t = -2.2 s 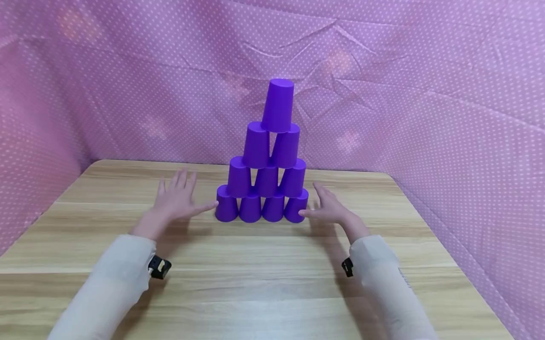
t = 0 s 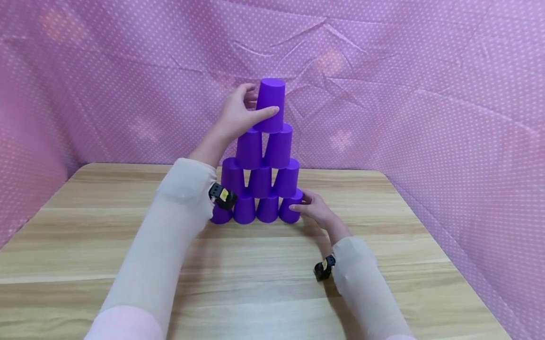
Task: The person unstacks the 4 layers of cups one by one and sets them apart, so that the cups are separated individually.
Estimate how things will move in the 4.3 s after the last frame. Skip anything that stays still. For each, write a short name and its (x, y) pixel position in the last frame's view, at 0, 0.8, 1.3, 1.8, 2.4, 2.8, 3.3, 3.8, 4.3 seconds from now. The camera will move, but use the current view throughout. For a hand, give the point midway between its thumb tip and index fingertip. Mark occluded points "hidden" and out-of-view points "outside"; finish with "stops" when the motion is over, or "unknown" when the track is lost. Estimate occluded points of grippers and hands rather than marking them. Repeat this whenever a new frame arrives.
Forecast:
purple plastic cup: (270, 105) (271, 105) (265, 97) (258, 89) (220, 87) (198, 105) (172, 125) (158, 144) (147, 160)

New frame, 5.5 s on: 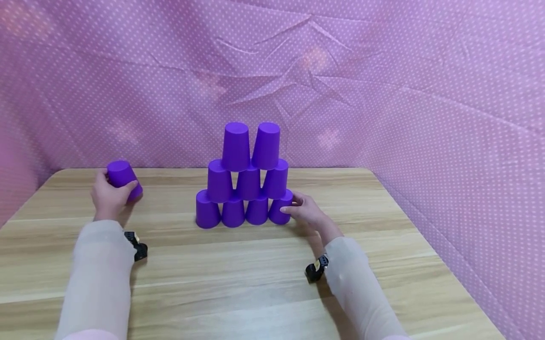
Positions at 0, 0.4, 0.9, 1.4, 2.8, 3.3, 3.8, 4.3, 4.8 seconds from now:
left hand: (120, 175) (122, 180) (123, 181) (124, 179) (118, 133) (153, 124) (187, 131) (209, 137) (225, 138)

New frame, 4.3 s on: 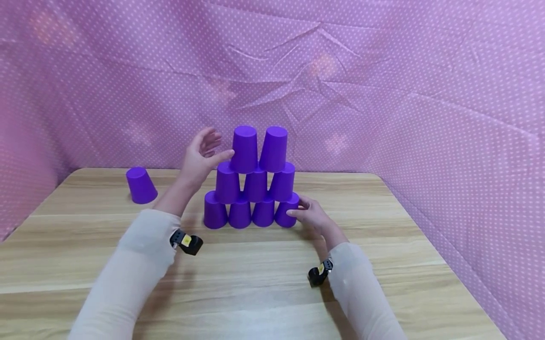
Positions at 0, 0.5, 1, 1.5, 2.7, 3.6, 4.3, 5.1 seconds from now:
purple plastic cup: (244, 149) (244, 149) (244, 149) (245, 149) (199, 137) (163, 173) (142, 197) (107, 202)
left hand: (220, 140) (235, 141) (242, 140) (243, 140) (197, 130) (158, 163) (136, 187) (101, 194)

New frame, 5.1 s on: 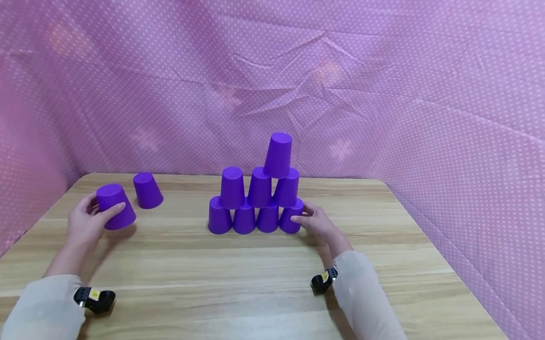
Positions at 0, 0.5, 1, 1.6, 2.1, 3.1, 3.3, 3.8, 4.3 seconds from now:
purple plastic cup: (115, 206) (107, 203) (104, 196) stops
left hand: (109, 198) (99, 193) (99, 187) (97, 189) (96, 189) (96, 193) (96, 192) (90, 181) (94, 163)

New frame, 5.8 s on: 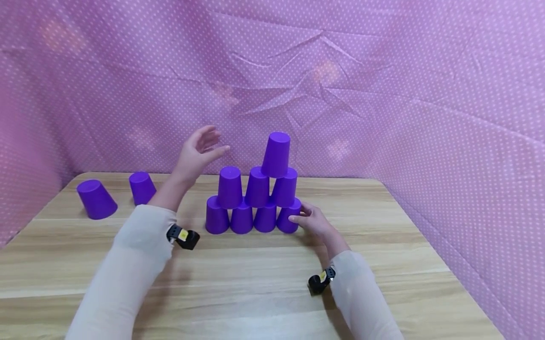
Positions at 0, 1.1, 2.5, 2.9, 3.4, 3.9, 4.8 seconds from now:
purple plastic cup: (276, 155) (276, 155) (275, 151) (260, 142) (236, 137) (202, 138) (153, 166)
left hand: (217, 138) (266, 144) (273, 142) (257, 134) (232, 130) (196, 131) (148, 159)

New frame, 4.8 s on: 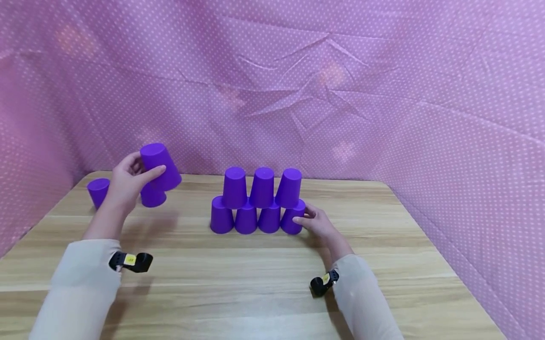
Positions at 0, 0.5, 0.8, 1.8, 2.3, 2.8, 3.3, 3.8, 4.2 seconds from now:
purple plastic cup: (160, 167) (138, 185) (124, 194) hidden hidden (42, 227) (41, 227) (43, 231) (43, 231)
left hand: (156, 160) (131, 178) (116, 189) unknown

